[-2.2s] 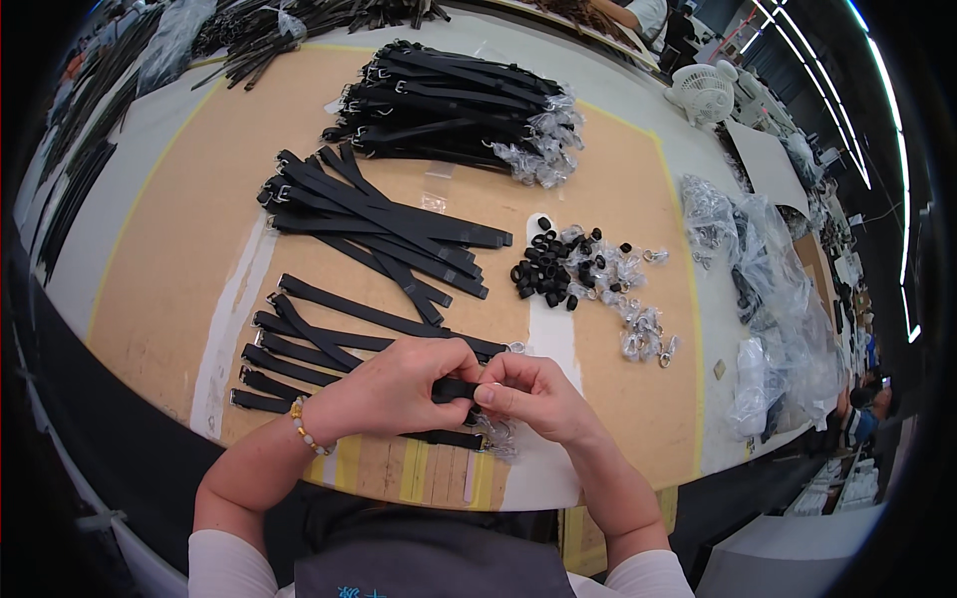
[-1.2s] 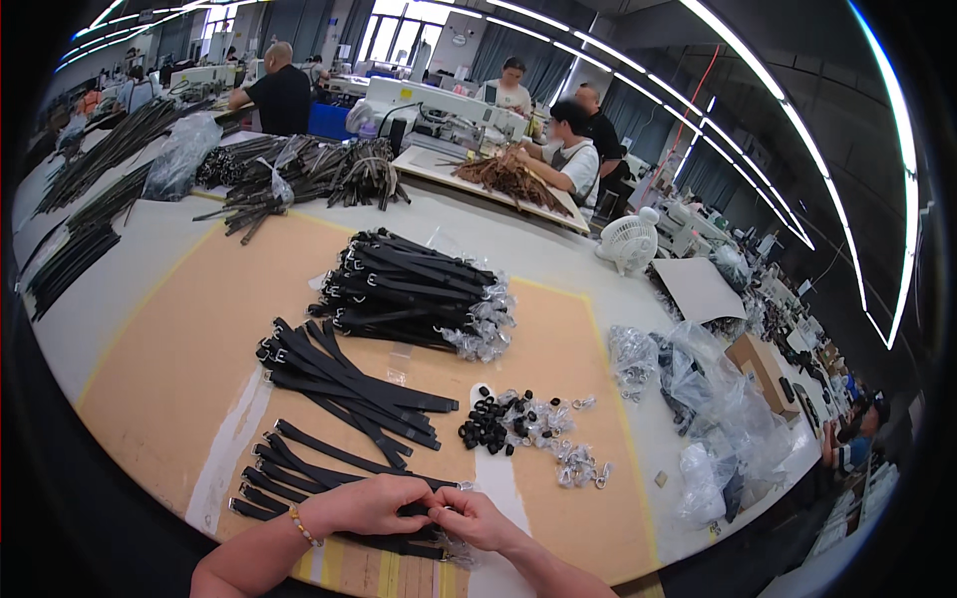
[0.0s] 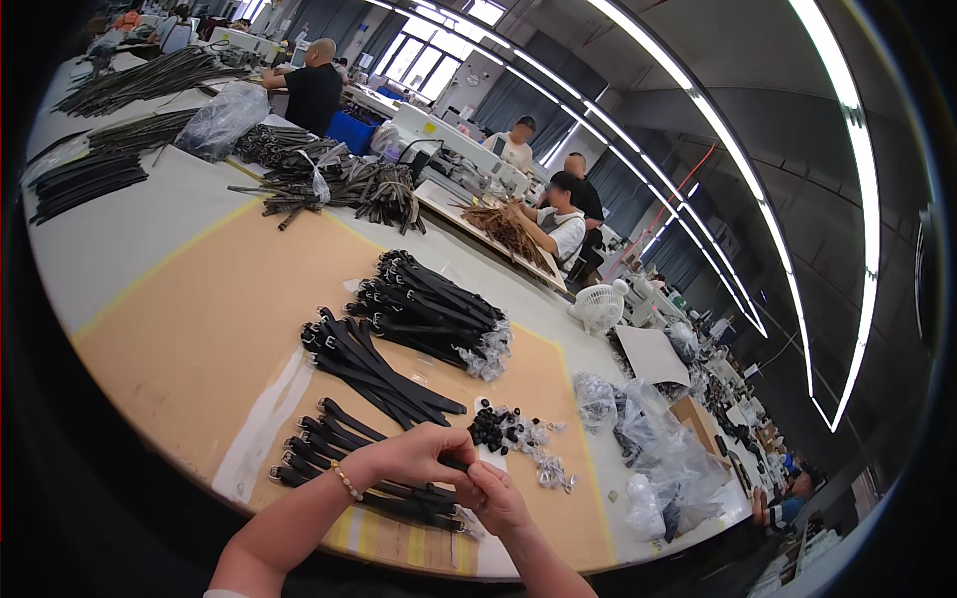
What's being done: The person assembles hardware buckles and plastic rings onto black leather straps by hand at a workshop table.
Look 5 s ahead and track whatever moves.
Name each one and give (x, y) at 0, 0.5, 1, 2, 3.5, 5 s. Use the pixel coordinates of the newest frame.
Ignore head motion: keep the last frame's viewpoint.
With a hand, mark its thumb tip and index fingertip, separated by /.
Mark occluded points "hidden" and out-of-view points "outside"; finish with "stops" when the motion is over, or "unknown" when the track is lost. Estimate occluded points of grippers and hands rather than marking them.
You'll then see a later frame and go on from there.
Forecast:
bundle of black straps with clasps: (374, 487) (374, 487) (374, 487) (391, 477) (463, 247) (438, 283)
left hand: (469, 484)/(468, 466) (465, 491)/(461, 469) (414, 482)/(418, 474) (426, 523)/(420, 483) (469, 489)/(459, 467) (463, 513)/(464, 493)
right hand: (473, 467)/(465, 480) (477, 477)/(474, 491) (447, 516)/(462, 470) (453, 515)/(457, 494) (509, 273)/(503, 252) (418, 329)/(437, 282)

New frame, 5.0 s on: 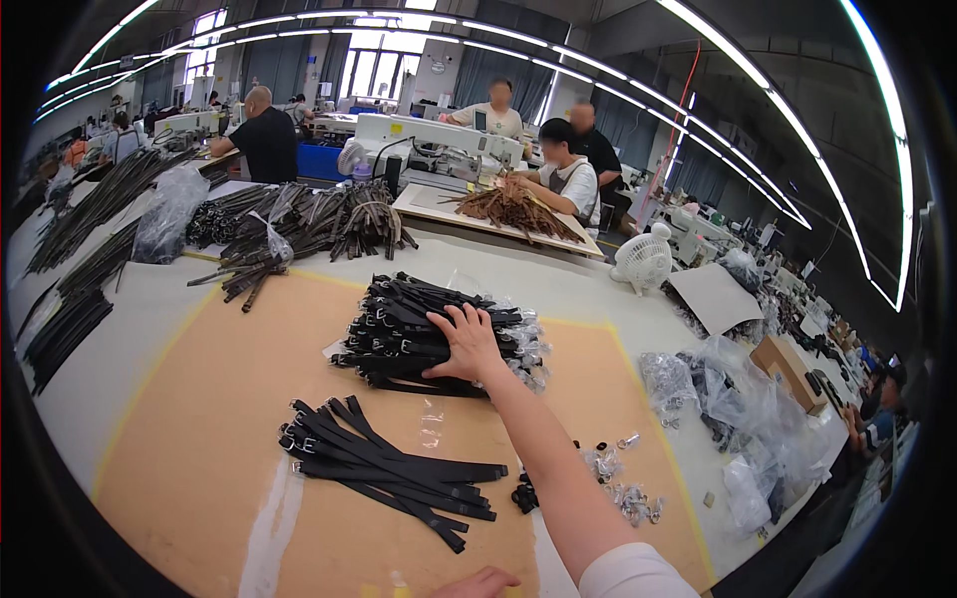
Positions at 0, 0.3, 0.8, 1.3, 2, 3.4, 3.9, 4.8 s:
fanned pile of black buckle straps: (386, 463) (386, 463) (377, 481) (393, 515) (383, 512) (382, 488) stops
black leather strap with buckle: hidden hidden hidden hidden hidden outside (395, 548) (407, 560)
left hand: outside/(515, 583) outside/(516, 578) (379, 485)/(374, 467) (425, 533)/(423, 517) (455, 516)/(443, 507) outside/(444, 593) (478, 546)/(470, 528) (473, 559)/(471, 545)
right hand: (428, 376)/(432, 313) (436, 387)/(429, 313) (391, 533)/(393, 486) (514, 551)/(518, 534) (631, 503)/(632, 500) (384, 540)/(378, 529) (501, 525)/(485, 512) (598, 472)/(597, 468)

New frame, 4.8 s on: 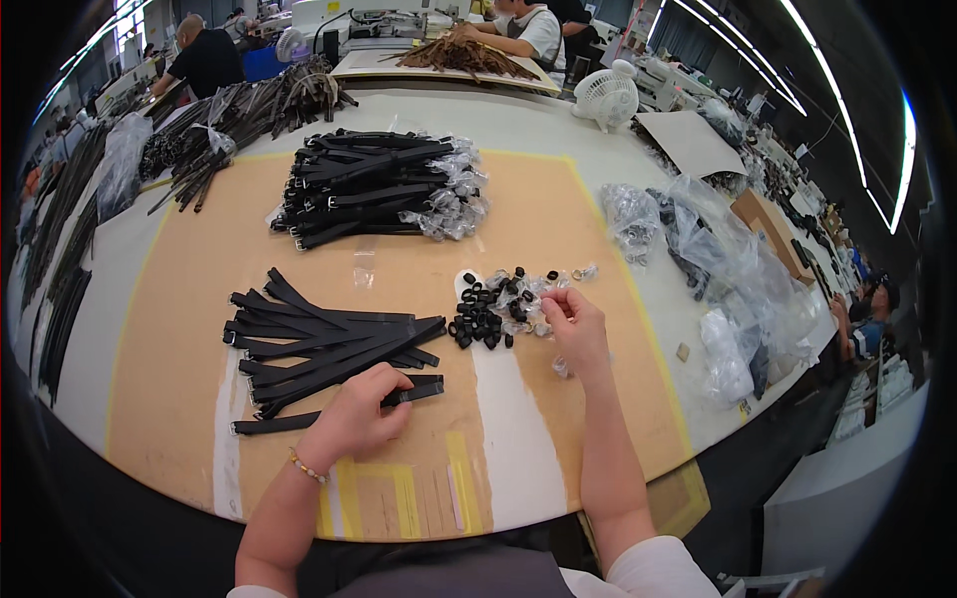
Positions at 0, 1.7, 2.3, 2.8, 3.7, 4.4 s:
black leather strap with buckle: (341, 411) (338, 411) (347, 414) (345, 416) (346, 434) (346, 436)
plastic-wrapped metal clasp: (544, 303) (453, 365) (435, 397) (441, 411) hidden hidden
left hand: (408, 406)/(404, 389) (415, 392)/(407, 375) (419, 412)/(412, 390) (416, 413)/(413, 397) (421, 432)/(415, 413) (422, 436)/(417, 415)
right hand: (544, 304)/(544, 300) (460, 364)/(456, 359) (446, 388)/(436, 382) (450, 396)/(437, 392) (429, 416)/(436, 424) (428, 422)/(436, 424)

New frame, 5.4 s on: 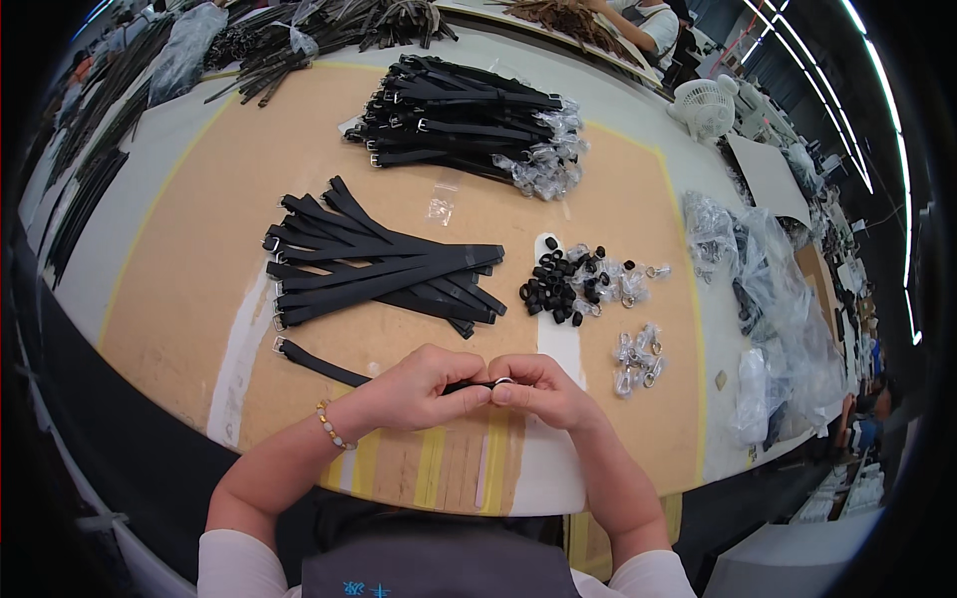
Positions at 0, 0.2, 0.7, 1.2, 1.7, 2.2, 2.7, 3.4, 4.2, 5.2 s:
black leather strap with buckle: hidden hidden (384, 273) (370, 340) (365, 332) (365, 338) (377, 340) (375, 339) (380, 349) (378, 341)
small black keeper ring: hidden hidden hidden hidden (532, 304) (514, 332) (507, 343) (497, 338) hidden hidden
plastic-wrapped metal clasp: (502, 384) (507, 385) (521, 415) stops
left hand: (485, 399)/(471, 396) (492, 399)/(478, 401) (470, 358)/(467, 345) (461, 347)/(464, 324) (429, 341)/(423, 329) (458, 350)/(458, 323) (469, 361)/(473, 334) (471, 358)/(470, 334) (474, 373)/(483, 347) (473, 349)/(474, 323)
right hand: (492, 391)/(494, 398) (503, 390)/(498, 398) (492, 268)/(491, 252) (488, 315)/(490, 320) (540, 313)/(542, 300) (523, 319)/(516, 317) (513, 337)/(501, 325) (507, 347)/(508, 331) (550, 314)/(549, 312) (550, 341)/(543, 325)

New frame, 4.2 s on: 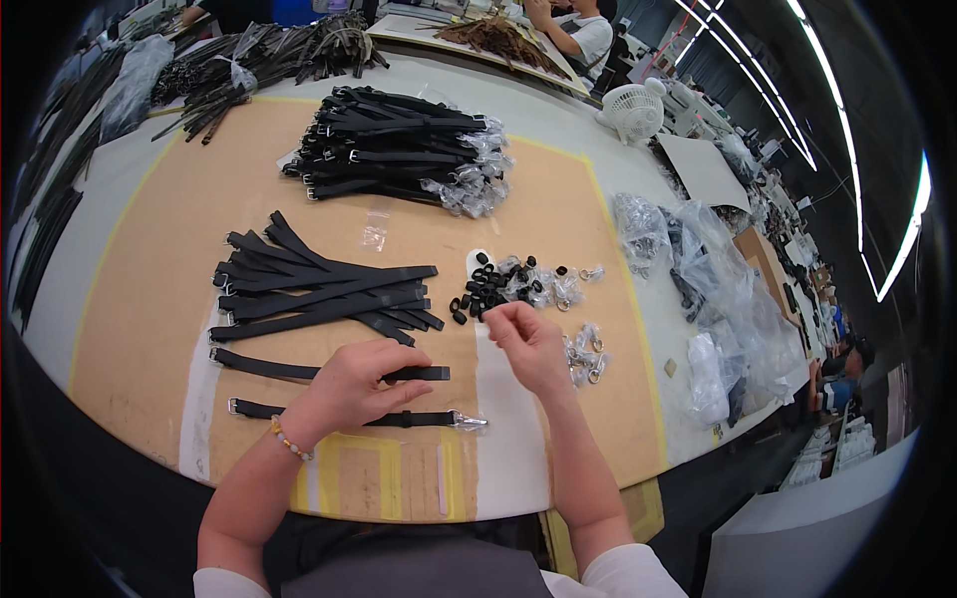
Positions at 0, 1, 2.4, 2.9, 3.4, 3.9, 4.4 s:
black leather strap with buckle: (329, 374) (328, 365) (338, 387) (337, 388) (332, 392) stops
plastic-wrapped metal clasp: hidden (479, 348) (442, 398) (438, 400) (443, 393) hidden hidden
left hand: (419, 389)/(424, 363) (414, 366)/(413, 341) (424, 409)/(426, 391) (424, 414)/(422, 395) (422, 407)/(421, 386) stops
right hand: (486, 326)/(485, 324) (488, 351)/(479, 337) (454, 387)/(438, 378) (428, 402)/(425, 400) (432, 396)/(433, 397) stops

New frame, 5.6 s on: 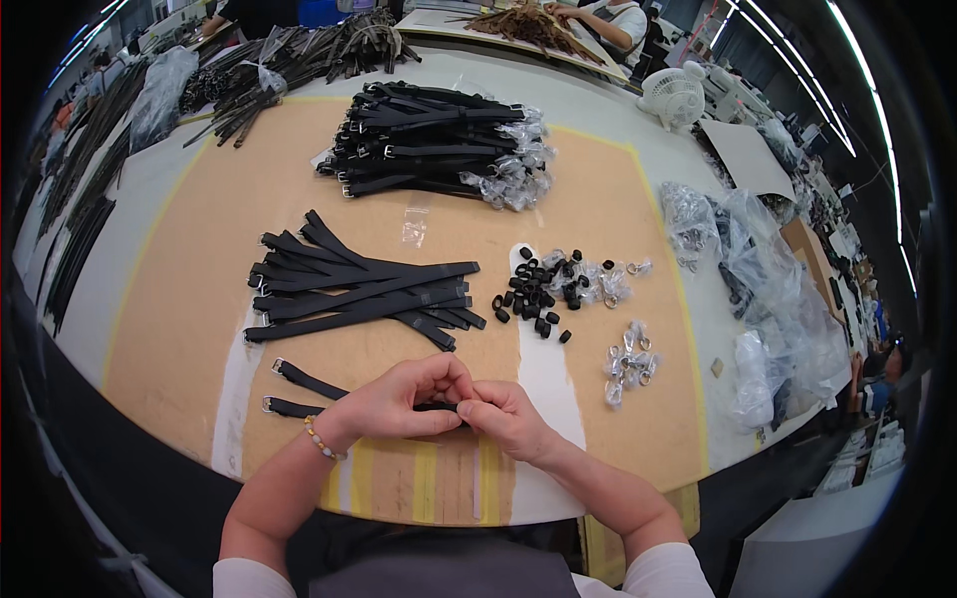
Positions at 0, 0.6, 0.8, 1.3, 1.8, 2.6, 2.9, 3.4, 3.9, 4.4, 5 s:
black leather strap with buckle: (362, 312) (358, 321) (356, 320) (357, 328) (366, 355) (371, 376) (375, 363) (376, 368) (369, 370) (356, 379) (365, 380)
plastic-wrapped metal clasp: hidden hidden hidden hidden hidden (596, 352) (590, 322) (561, 339) (560, 337) (464, 365) (474, 366)
left hand: (456, 419)/(466, 397) (411, 312)/(406, 297) (410, 316)/(401, 304) (417, 331)/(411, 316) (445, 361)/(445, 339) (441, 379)/(455, 356) (442, 370)/(448, 345) (450, 372)/(448, 352) (453, 376)/(447, 353) (454, 364)/(445, 370) (460, 368)/(454, 358)
right hand: (461, 403)/(458, 420) (490, 328)/(491, 317) (494, 327)/(488, 326) (507, 323)/(497, 312) (494, 340)/(479, 329) (586, 364)/(604, 347) (607, 331)/(606, 324) (562, 348)/(564, 336) (563, 343)/(572, 342) (461, 376)/(467, 365) (481, 374)/(483, 364)

